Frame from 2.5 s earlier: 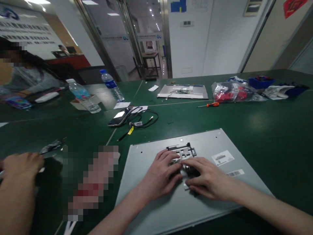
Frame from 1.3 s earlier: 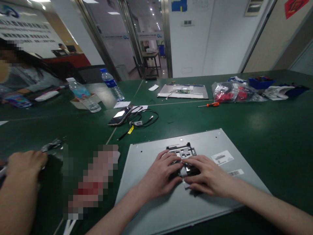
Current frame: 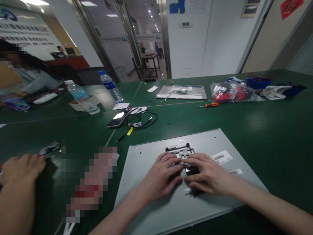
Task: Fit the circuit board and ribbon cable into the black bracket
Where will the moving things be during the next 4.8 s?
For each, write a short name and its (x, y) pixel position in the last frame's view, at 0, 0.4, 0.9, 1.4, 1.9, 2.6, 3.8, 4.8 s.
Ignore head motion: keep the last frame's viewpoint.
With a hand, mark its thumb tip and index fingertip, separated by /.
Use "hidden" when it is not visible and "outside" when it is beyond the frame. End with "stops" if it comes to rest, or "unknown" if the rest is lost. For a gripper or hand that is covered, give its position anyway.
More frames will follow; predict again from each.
left hand: (181, 177)/(187, 169) (180, 177)/(188, 168) (180, 179)/(187, 168) (180, 179)/(188, 165) (181, 180)/(185, 165) (175, 169)/(177, 164) (166, 172)/(168, 162) (174, 202)/(176, 171)
right hand: (191, 185)/(185, 183) (191, 184)/(186, 183) (191, 185)/(188, 184) (191, 183)/(184, 178) (191, 184)/(184, 182) (189, 186)/(181, 178) (207, 176)/(200, 162) (207, 182)/(196, 171)

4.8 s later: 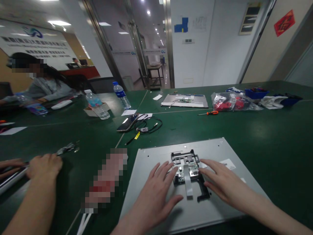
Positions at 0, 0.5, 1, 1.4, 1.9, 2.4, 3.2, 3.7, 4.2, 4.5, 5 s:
left hand: (179, 197)/(181, 169) (186, 187)/(186, 168) (186, 187)/(188, 168) (186, 183)/(190, 169) (187, 182)/(191, 168) (187, 182)/(190, 171) (187, 183)/(188, 171) stops
right hand: (209, 181)/(198, 171) (189, 179)/(181, 172) (190, 181)/(181, 168) (192, 181)/(181, 167) (192, 177)/(188, 173) (190, 180)/(187, 179) (191, 179)/(186, 177) (190, 180)/(187, 175) (189, 180)/(184, 174) (190, 181)/(182, 172) (190, 182)/(183, 172)

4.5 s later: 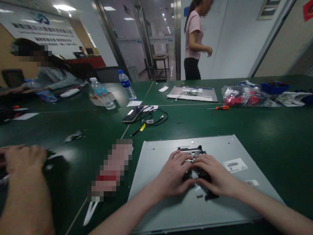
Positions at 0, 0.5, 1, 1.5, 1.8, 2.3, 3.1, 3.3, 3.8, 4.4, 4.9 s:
left hand: (196, 183)/(197, 170) (196, 183)/(198, 171) (196, 181)/(196, 173) (197, 179)/(198, 171) (195, 180)/(197, 172) (196, 179)/(198, 171) (195, 179)/(200, 169) (196, 180)/(199, 171) (189, 181)/(200, 171) (192, 179)/(200, 169) (192, 180)/(201, 169)
right hand: (198, 180)/(190, 170) (199, 180)/(191, 169) (201, 179)/(192, 168) (200, 178)/(192, 167) (201, 179)/(192, 167) (200, 179)/(192, 167) (199, 179)/(193, 167) (201, 179)/(192, 164) (201, 179)/(192, 162) (199, 178)/(191, 160) (204, 179)/(193, 158)

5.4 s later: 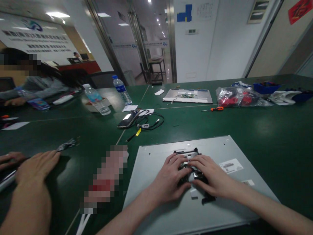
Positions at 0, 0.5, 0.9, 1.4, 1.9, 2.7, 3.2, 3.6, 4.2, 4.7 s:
left hand: (190, 185)/(194, 174) (191, 183)/(194, 173) (190, 180)/(195, 172) (189, 180)/(193, 173) (192, 183)/(193, 172) (193, 189)/(193, 174) (194, 193)/(194, 173) (195, 196)/(194, 172) (197, 199)/(193, 171) (194, 187)/(194, 170)
right hand: (196, 181)/(187, 167) (197, 181)/(186, 167) (196, 182)/(187, 166) (197, 182)/(188, 166) (197, 180)/(189, 166) (193, 189)/(190, 189) (195, 191)/(193, 192) (196, 196)/(191, 196) (200, 187)/(194, 187) (198, 190)/(192, 190)

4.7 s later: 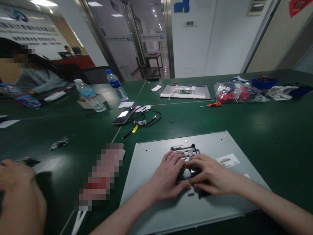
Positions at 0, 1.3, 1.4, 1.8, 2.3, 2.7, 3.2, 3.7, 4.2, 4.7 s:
left hand: (191, 185)/(190, 168) (190, 195)/(188, 172) (189, 188)/(188, 171) (183, 174)/(185, 168) (185, 179)/(186, 170) (186, 178)/(186, 168) (188, 182)/(189, 169) (187, 187)/(190, 170) (189, 190)/(190, 168) (190, 191)/(189, 172)
right hand: (195, 188)/(188, 187) (202, 160)/(201, 162) (202, 157)/(201, 159) (202, 157)/(200, 158) (201, 158)/(200, 159) (193, 181)/(188, 180) (191, 181)/(189, 183) (192, 184)/(190, 186) (194, 187)/(192, 190) (197, 168)/(196, 170)

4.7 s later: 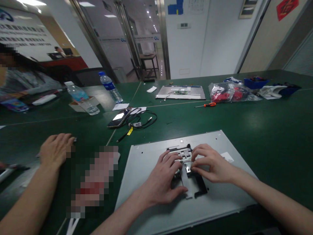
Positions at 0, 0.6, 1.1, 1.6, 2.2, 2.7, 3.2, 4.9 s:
gray metal display panel: (187, 180) (187, 180) (187, 180) (187, 180) (187, 180) (191, 184) (221, 185) outside
left hand: (187, 193)/(185, 174) (184, 176)/(186, 172) (189, 192)/(186, 185) (189, 194)/(189, 184) (177, 176)/(177, 176) unknown
right hand: (193, 169)/(192, 172) (195, 157)/(195, 159) (195, 157)/(194, 161) (194, 159)/(194, 163) (227, 168)/(220, 163) (239, 187)/(237, 167) (255, 184)/(251, 168) (284, 158)/(293, 166)

